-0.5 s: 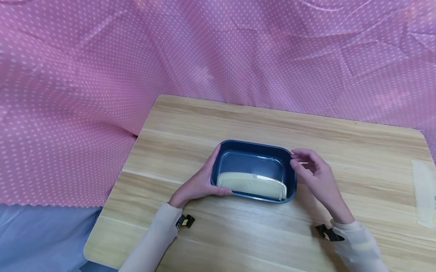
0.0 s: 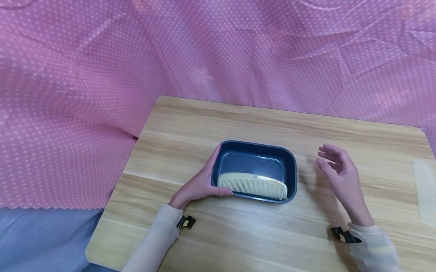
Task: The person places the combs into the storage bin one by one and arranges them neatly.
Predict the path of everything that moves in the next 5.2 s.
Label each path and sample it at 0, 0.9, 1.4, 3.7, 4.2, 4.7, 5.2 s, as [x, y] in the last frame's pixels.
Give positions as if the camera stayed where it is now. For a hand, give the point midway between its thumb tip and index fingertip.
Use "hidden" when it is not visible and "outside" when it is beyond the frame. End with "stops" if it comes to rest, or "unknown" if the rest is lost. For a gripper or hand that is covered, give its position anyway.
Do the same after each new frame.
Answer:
cream plastic comb: [426, 192] [426, 192] [426, 192] hidden [398, 185] [379, 183] [339, 171]
right hand: [317, 152] [380, 163] [406, 173] unknown

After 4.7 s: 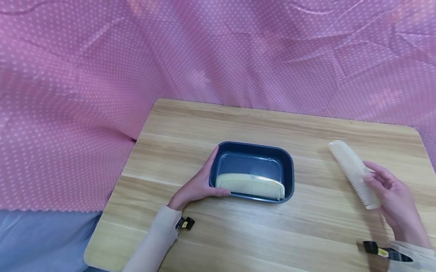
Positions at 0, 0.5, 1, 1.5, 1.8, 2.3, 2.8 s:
cream plastic comb: [355, 173] [324, 167] [294, 170] [278, 171] [267, 170] [255, 173] [250, 182]
right hand: [359, 168] [328, 162] [299, 164] [282, 165] [277, 166] [261, 170] [254, 177]

